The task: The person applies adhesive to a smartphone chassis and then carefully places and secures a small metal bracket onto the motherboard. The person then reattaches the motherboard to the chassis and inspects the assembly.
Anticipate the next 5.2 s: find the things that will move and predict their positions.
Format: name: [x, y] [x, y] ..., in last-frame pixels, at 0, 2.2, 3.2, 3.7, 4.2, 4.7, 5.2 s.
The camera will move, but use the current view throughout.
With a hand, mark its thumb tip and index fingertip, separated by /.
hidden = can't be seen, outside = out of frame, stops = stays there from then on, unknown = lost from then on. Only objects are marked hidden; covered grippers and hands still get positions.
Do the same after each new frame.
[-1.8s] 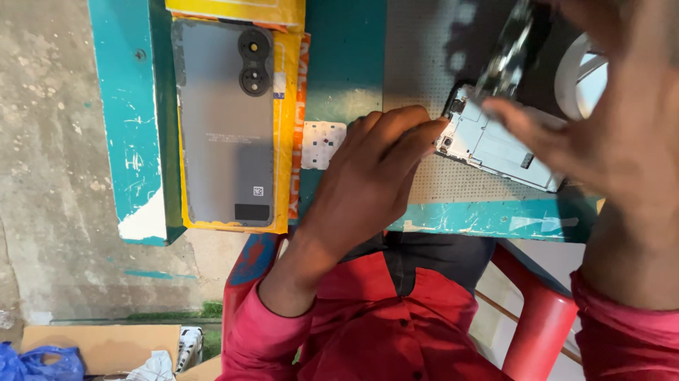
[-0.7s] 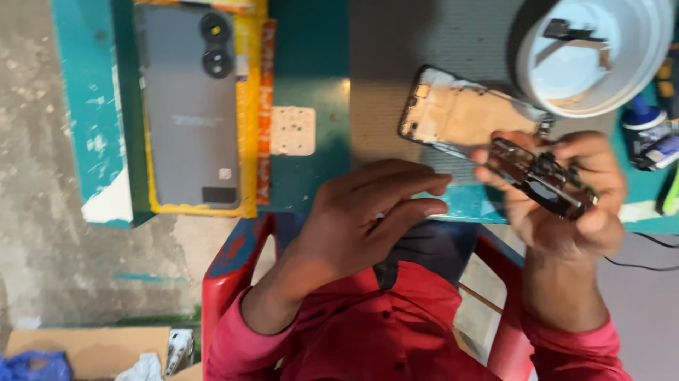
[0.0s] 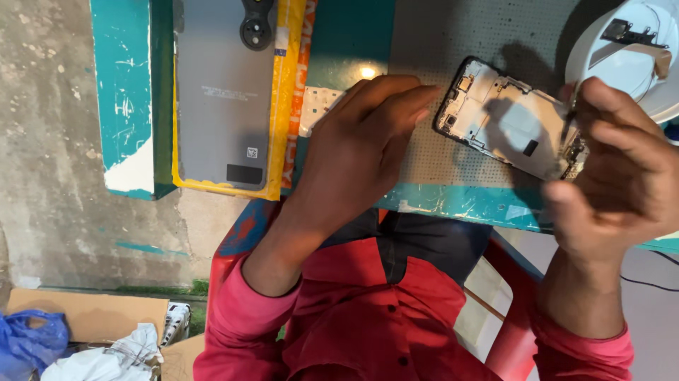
black phone motherboard: [573, 138] [497, 158] [483, 154] [495, 146] [484, 147] stops
left hand: [418, 121]/[428, 97] [481, 162]/[487, 137] [472, 161]/[481, 124] [461, 150]/[463, 114] [468, 150]/[474, 115] [468, 148]/[479, 116] [469, 151]/[479, 114]
right hand: [563, 177]/[599, 126] [671, 175]/outside [519, 166]/[536, 154] [552, 164]/[573, 144] [536, 158]/[542, 142] [542, 148]/[549, 133] [534, 154]/[541, 135]

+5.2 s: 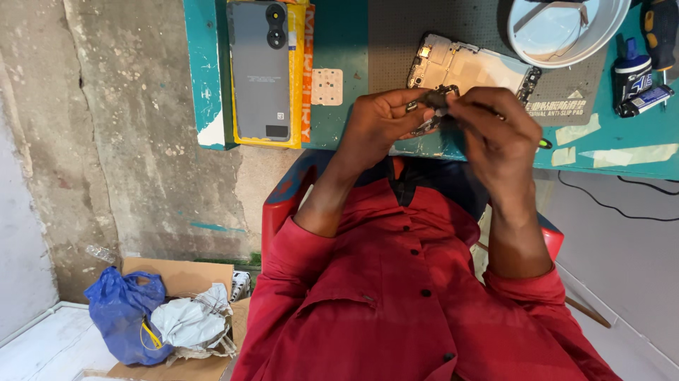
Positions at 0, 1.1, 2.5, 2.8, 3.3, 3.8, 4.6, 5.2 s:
black phone motherboard: [434, 110] [435, 107] [438, 112] [438, 114] [442, 113] [454, 120] [438, 168] [433, 45]
green-handled precision tool: [541, 142] [551, 134] [559, 105] [560, 102] hidden hidden hidden hidden
left hand: [427, 115]/[434, 91] [425, 113]/[431, 91] [425, 117]/[428, 93] [429, 118]/[435, 100] [430, 115]/[435, 94] [434, 132]/[436, 99] [429, 161]/[450, 114] [384, 77]/[385, 36]
right hand: [458, 108]/[452, 93] [463, 102]/[460, 92] [462, 96]/[455, 88] [460, 98]/[453, 88] [550, 80]/[537, 58] [677, 76]/outside [472, 201]/[456, 170] [432, 81]/[460, 38]

